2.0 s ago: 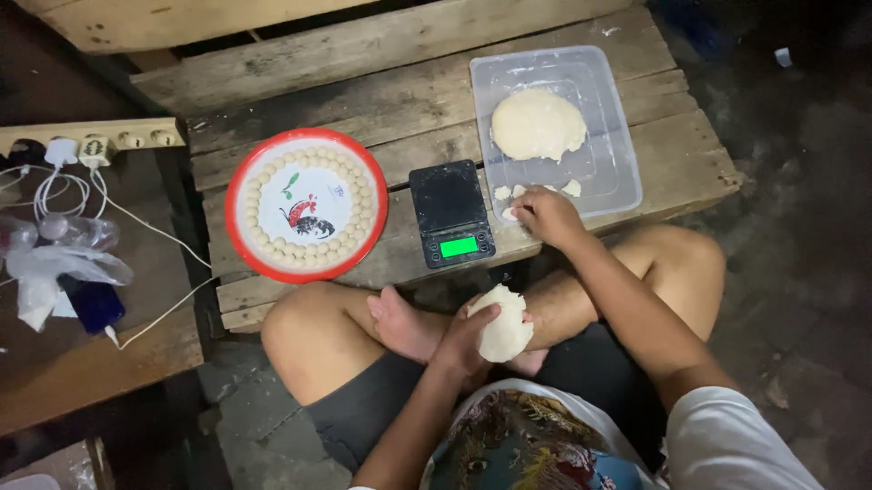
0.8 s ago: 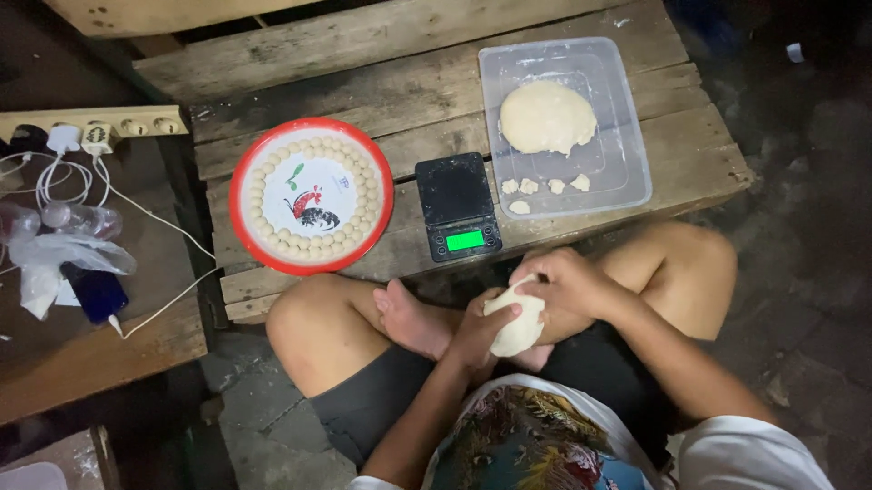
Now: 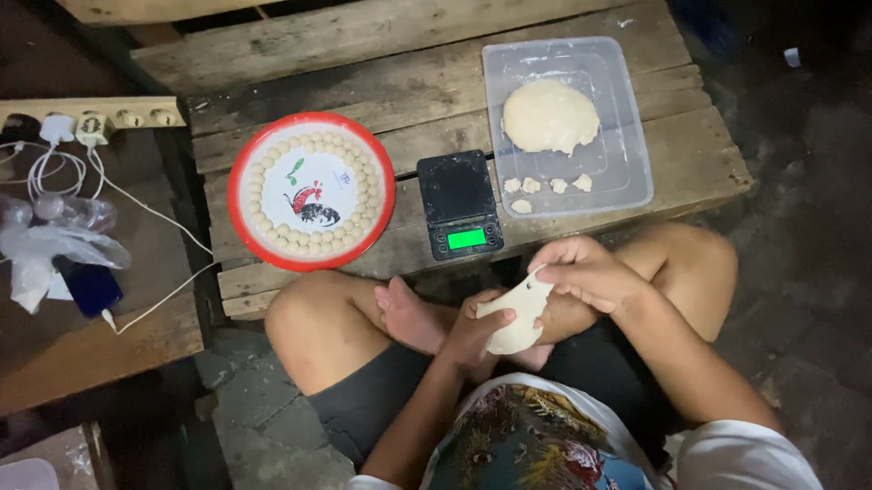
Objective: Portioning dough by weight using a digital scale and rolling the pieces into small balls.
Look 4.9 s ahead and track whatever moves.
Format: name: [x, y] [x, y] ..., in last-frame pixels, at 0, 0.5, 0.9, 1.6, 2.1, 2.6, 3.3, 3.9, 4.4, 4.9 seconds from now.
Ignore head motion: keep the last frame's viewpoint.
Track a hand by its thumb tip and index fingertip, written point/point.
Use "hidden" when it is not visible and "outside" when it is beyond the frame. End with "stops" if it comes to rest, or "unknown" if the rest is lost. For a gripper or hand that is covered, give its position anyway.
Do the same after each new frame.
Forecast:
palm-sized lump of dough: [515, 317] [512, 321] [512, 319] [512, 322] [523, 337] [521, 331] [517, 331] stops
small dough piece: hidden [488, 200] [462, 190] [472, 194] stops
right hand: [539, 276]/[533, 268] [482, 208]/[486, 183] [468, 192]/[472, 191] unknown

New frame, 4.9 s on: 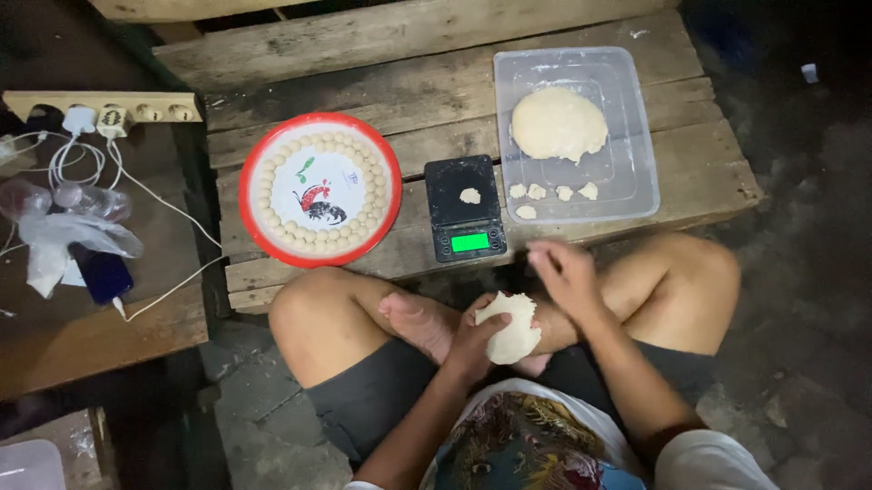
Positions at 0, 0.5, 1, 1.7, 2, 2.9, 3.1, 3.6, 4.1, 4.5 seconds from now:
left hand: [512, 313]/[505, 305] [509, 313]/[504, 292] [487, 301]/[506, 291] [505, 313]/[508, 303] [504, 312]/[507, 302] [507, 308]/[498, 306] [510, 309]/[500, 307] stops
right hand: [527, 258]/[525, 251] [513, 322]/[506, 316] [514, 311]/[510, 309] [522, 307]/[518, 300] [521, 306]/[520, 302] [523, 312]/[518, 301] [522, 313]/[521, 307] [523, 239]/[519, 237] [481, 196]/[479, 195] [521, 232]/[521, 231]

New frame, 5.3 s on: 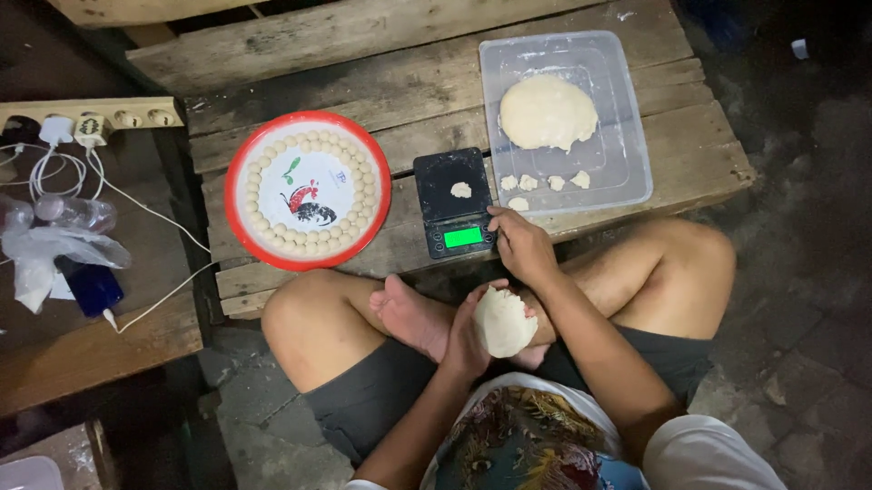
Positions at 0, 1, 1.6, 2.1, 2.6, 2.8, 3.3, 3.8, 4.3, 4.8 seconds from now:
palm-sized lump of dough: [504, 323] [502, 324] [501, 323] [504, 324] [491, 305] [496, 318] [509, 306] [502, 296] stops
small dough piece: [461, 189] [457, 190] [513, 186] [542, 204] [549, 208] stops
left hand: [472, 294]/[504, 284] [472, 294]/[504, 285] [476, 294]/[503, 286] [476, 294]/[506, 287] [433, 285]/[477, 274] [470, 295]/[488, 284] [530, 340]/[519, 285] [529, 336]/[504, 278] [520, 329]/[507, 305] [521, 335]/[492, 284]
right hand: [501, 232]/[493, 229] [467, 196]/[477, 179] [517, 191]/[518, 187] [549, 201]/[547, 198] [539, 289]/[521, 268] [512, 328]/[511, 308] [544, 290]/[514, 289] [507, 305]/[510, 276] [516, 277]/[515, 273] [485, 329]/[504, 279]

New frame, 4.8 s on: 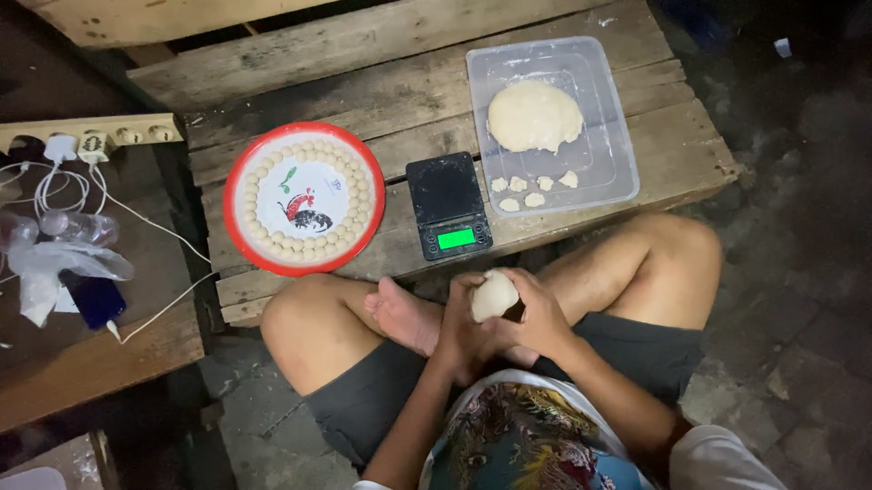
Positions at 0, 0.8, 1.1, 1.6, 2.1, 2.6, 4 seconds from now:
palm-sized lump of dough: [495, 295] [473, 288] [472, 296] [483, 308] [498, 289] [503, 272] [500, 270]
left hand: [516, 329]/[487, 281] [446, 261]/[463, 273] [448, 258]/[471, 260] [434, 265]/[489, 248] [490, 275]/[493, 267] [490, 277]/[465, 251] [504, 284]/[487, 250]
right hand: [480, 324]/[497, 275] [492, 272]/[489, 267] [495, 261]/[479, 284] [509, 278]/[477, 282] [529, 243]/[504, 222] [514, 257]/[510, 250] [500, 289]/[517, 245]

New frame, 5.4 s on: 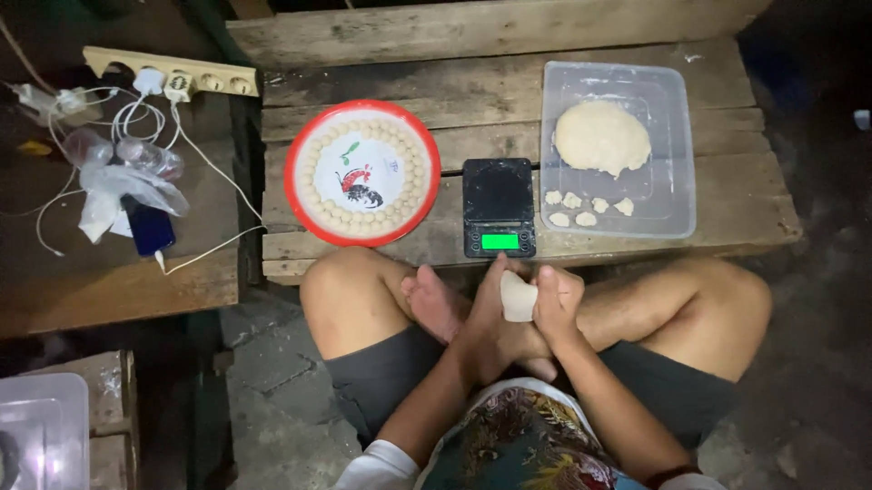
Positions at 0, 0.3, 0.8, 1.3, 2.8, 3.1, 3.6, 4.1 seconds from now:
palm-sized lump of dough: [518, 297] [521, 298] [530, 304] [535, 283] [507, 307] [503, 317] [537, 280] [556, 304]
left hand: [503, 256]/[521, 268] [500, 257]/[518, 272] [493, 263]/[535, 256] [549, 286]/[537, 269] [484, 260]/[506, 270] [492, 261]/[529, 260] [564, 298]/[544, 271] [573, 321]/[559, 295]
right hand: [548, 265]/[534, 297] [553, 273]/[527, 251] [574, 285]/[529, 288] [565, 255]/[550, 251] [528, 278]/[521, 263] [508, 297]/[493, 291] [588, 258]/[549, 252] [576, 255]/[565, 284]

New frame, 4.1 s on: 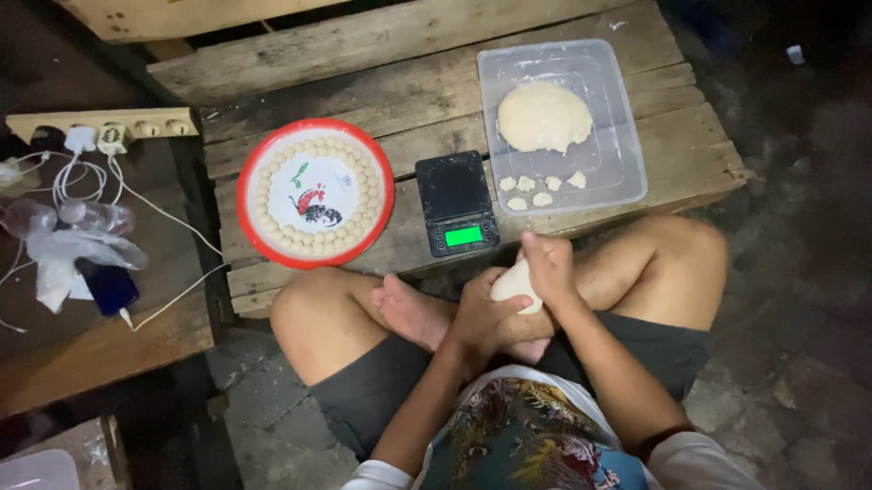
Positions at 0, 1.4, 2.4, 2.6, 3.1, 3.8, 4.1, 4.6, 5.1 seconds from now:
palm-sized lump of dough: [516, 287] [497, 276] [480, 296] [486, 303] [506, 291] [510, 295] [505, 284] [505, 282] [507, 306]
left hand: [534, 302]/[519, 278] [484, 273]/[487, 257] [452, 258]/[472, 257] [465, 260]/[491, 247] [490, 272]/[513, 277] [493, 273]/[500, 277] [483, 264]/[490, 287] [515, 279]/[504, 271] [512, 284]/[509, 284]
right hand: [526, 236]/[522, 267] [493, 277]/[503, 253] [495, 266]/[463, 270] [508, 263]/[482, 284] [514, 240]/[497, 237] [504, 262]/[506, 282] [536, 244]/[506, 250] [503, 293]/[512, 274] [517, 301]/[515, 284]

